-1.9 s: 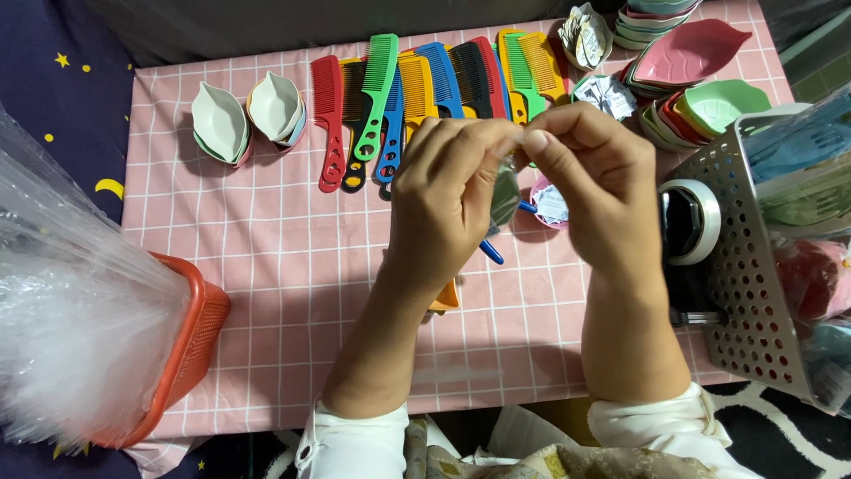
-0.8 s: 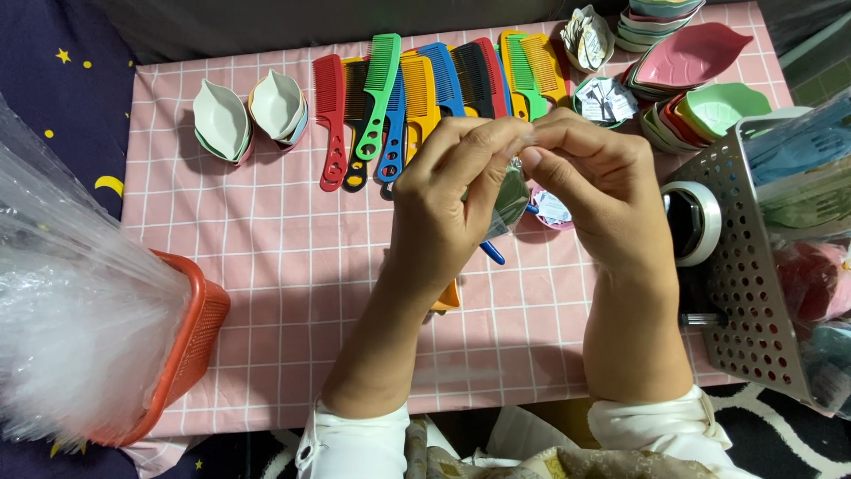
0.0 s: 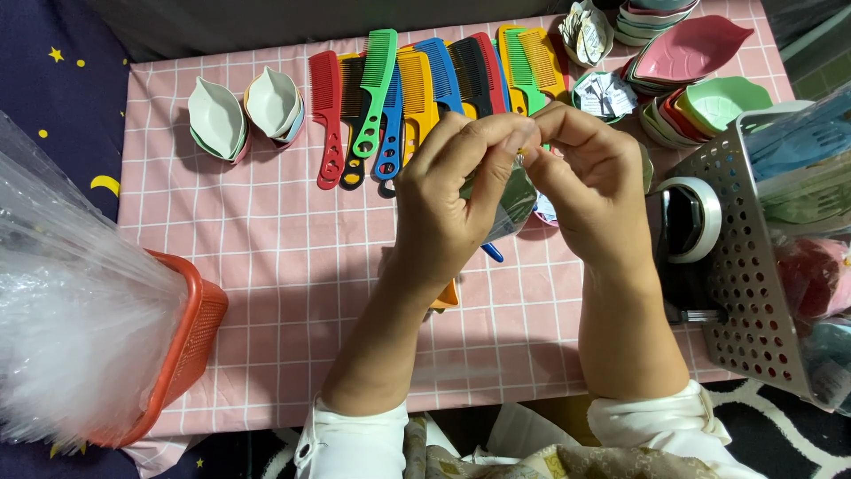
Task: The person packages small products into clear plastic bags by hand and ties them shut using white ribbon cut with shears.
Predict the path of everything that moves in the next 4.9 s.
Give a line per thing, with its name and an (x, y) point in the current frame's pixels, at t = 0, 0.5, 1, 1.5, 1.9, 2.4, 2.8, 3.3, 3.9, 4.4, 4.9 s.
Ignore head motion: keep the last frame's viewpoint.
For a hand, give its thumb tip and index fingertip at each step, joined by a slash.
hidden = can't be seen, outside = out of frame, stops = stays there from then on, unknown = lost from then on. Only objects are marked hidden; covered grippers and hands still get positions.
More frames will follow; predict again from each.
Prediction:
green leaf dish in clear bag: (511, 202) (510, 209) (504, 219) (505, 225) (503, 217) (499, 218) (506, 212) (521, 214) (506, 211) (499, 205) (486, 218)
left hand: (511, 138)/(526, 126) (515, 143)/(535, 120) (509, 135)/(515, 137) (524, 147)/(521, 139) (493, 127)/(503, 135) (485, 130)/(499, 126) (505, 136)/(494, 108) (530, 163)/(514, 122) (511, 176)/(498, 125) (501, 144)/(497, 141) (472, 135)/(471, 144)
right hand: (522, 144)/(518, 155) (523, 153)/(516, 150) (519, 147)/(526, 156) (519, 150)/(536, 165) (520, 153)/(529, 160) (521, 151)/(508, 153) (540, 134)/(537, 92) (532, 143)/(529, 140) (511, 141)/(524, 144) (523, 136)/(523, 102) (469, 169)/(481, 164)

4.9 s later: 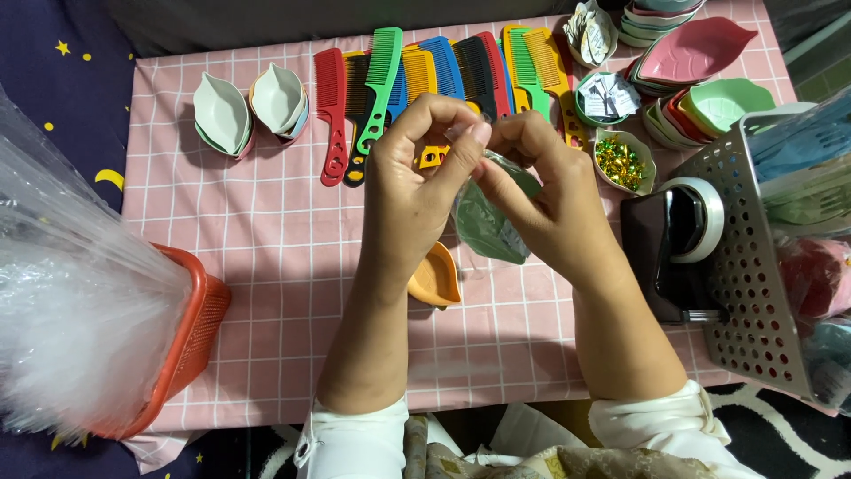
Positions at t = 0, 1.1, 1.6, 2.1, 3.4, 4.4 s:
green leaf dish in clear bag: (492, 213) (531, 184) (537, 175) (506, 208) (460, 188) (465, 193)
left hand: (480, 129)/(479, 138) (495, 138)/(499, 138) (495, 148)/(486, 133) (489, 142)/(492, 142) (420, 111)/(425, 108) (422, 109)/(427, 115)
right hand: (476, 164)/(488, 159) (507, 157)/(519, 154) (510, 150)/(529, 145) (538, 131)/(530, 136) (451, 185)/(457, 178) (449, 176)/(476, 194)

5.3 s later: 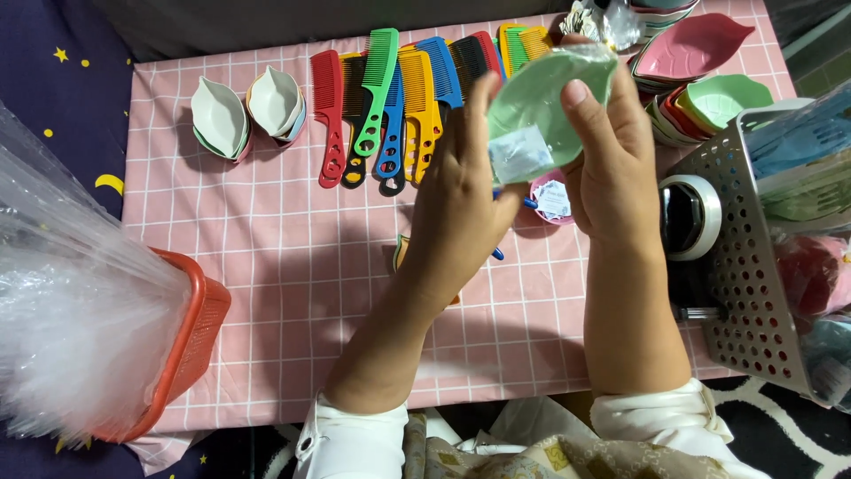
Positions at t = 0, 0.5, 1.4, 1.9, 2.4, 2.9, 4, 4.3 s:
green leaf dish in clear bag: (545, 113) (552, 128) (593, 125) outside outside outside outside outside
left hand: (522, 177)/(491, 81) (520, 187)/(504, 107) (496, 184)/(524, 103) (386, 214)/(349, 160) (281, 247)/(271, 232) (284, 249)/(276, 231) (301, 246)/(291, 228) (301, 246)/(293, 228)
right hand: (571, 89)/(568, 46) (558, 90)/(567, 84) (684, 58)/(597, 70) unknown

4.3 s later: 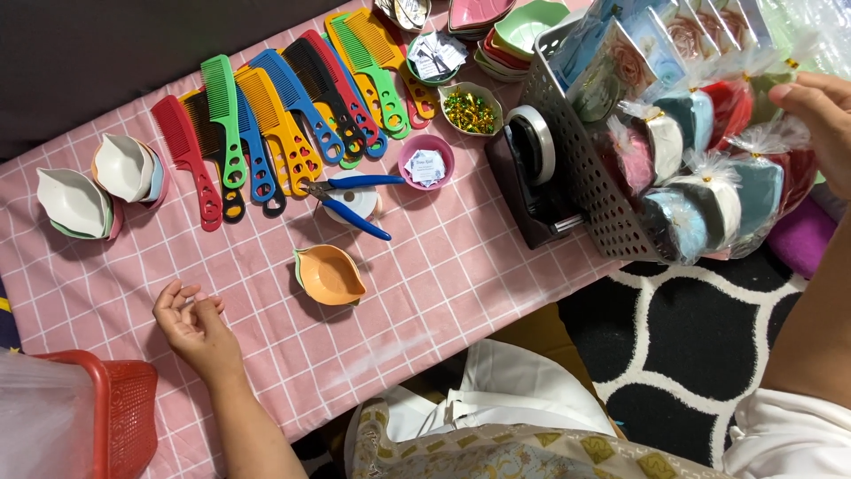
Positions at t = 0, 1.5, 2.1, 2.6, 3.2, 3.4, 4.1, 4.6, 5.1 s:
left hand: (198, 298)/(181, 284) (195, 298)/(177, 285) (197, 297)/(181, 284) (200, 301)/(183, 285) (202, 303)/(177, 293) (198, 313)/(169, 298) outside/(97, 471) (76, 456)/outside outside

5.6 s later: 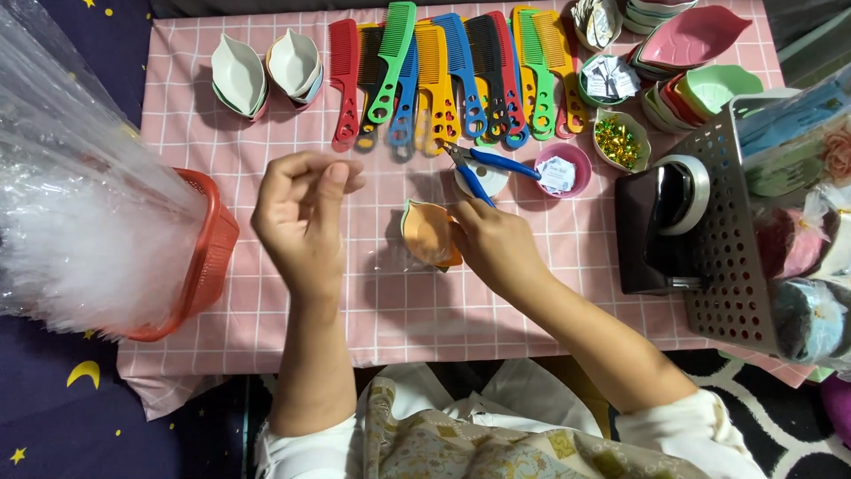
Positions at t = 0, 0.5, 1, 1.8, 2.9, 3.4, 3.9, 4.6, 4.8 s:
orange leaf dish: (431, 234) (455, 225) (509, 135) (486, 136) (475, 180) (455, 192) (452, 188) (455, 190) (459, 193)
clear plastic bag: (392, 200) (424, 170) (423, 202) (441, 224) (445, 219) (440, 214) (439, 211) (441, 213) (444, 216)
small white paper label: hidden hidden hidden hidden hidden hidden (556, 176) (558, 165) (520, 137)
left hand: (338, 164)/(331, 163) (347, 125)/(357, 120) (388, 150)/(399, 148) (431, 170)/(433, 173) (445, 197)/(451, 162) (440, 189)/(449, 170) (436, 184)/(444, 167) (441, 184)/(452, 168) (445, 189)/(455, 174)
right hand: (464, 224)/(459, 219) (477, 219)/(471, 201) (540, 151)/(548, 84) (519, 107)/(497, 86) (491, 144)/(478, 136) (512, 133)/(505, 123) (557, 161)/(567, 154) (561, 163)/(565, 159) (532, 131)/(522, 123)

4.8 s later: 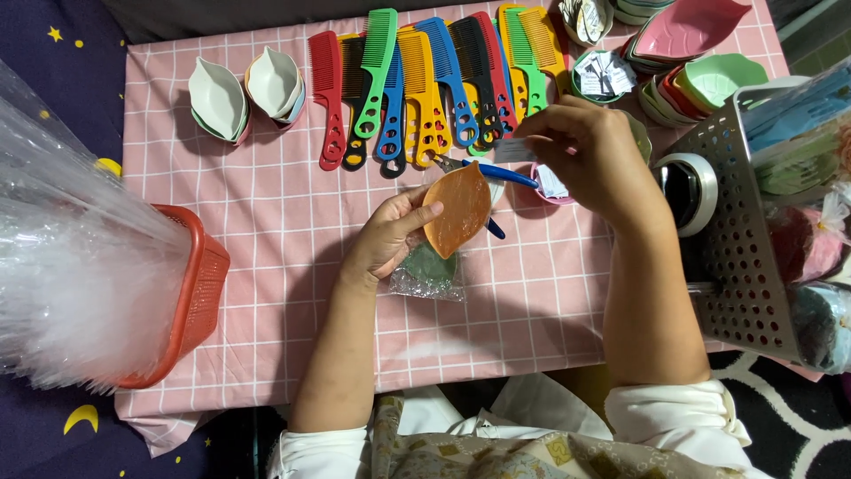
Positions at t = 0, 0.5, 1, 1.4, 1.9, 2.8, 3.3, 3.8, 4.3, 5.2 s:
orange leaf dish: (456, 209) (459, 214) (453, 207) (459, 226) (469, 205) (488, 173) (494, 162) (490, 172) (493, 163) (500, 165)
clear plastic bag: (441, 234) (445, 233) (441, 226) (450, 218) (469, 178) (488, 144) (490, 139) (490, 150) (490, 150) (496, 155)
small white paper label: (516, 149) (461, 181) (450, 206) (452, 230) (458, 211) (477, 196) (479, 174) (470, 181) (473, 171) hidden
left hand: (441, 206)/(450, 188) (449, 205)/(453, 191) (439, 199)/(444, 187) (442, 178)/(456, 165) (438, 145)/(466, 105) (433, 105)/(434, 102) (450, 109)/(454, 105) (458, 119)/(460, 115) (463, 108)/(463, 111) (466, 120)/(470, 99)
right hand: (529, 142)/(517, 134) (478, 164)/(466, 163) (462, 173)/(456, 160) (468, 166)/(457, 153) (558, 101)/(564, 59) (554, 89)/(553, 79) (515, 115)/(535, 102) (511, 119)/(522, 113) (495, 126)/(498, 89) (496, 107)/(501, 91)

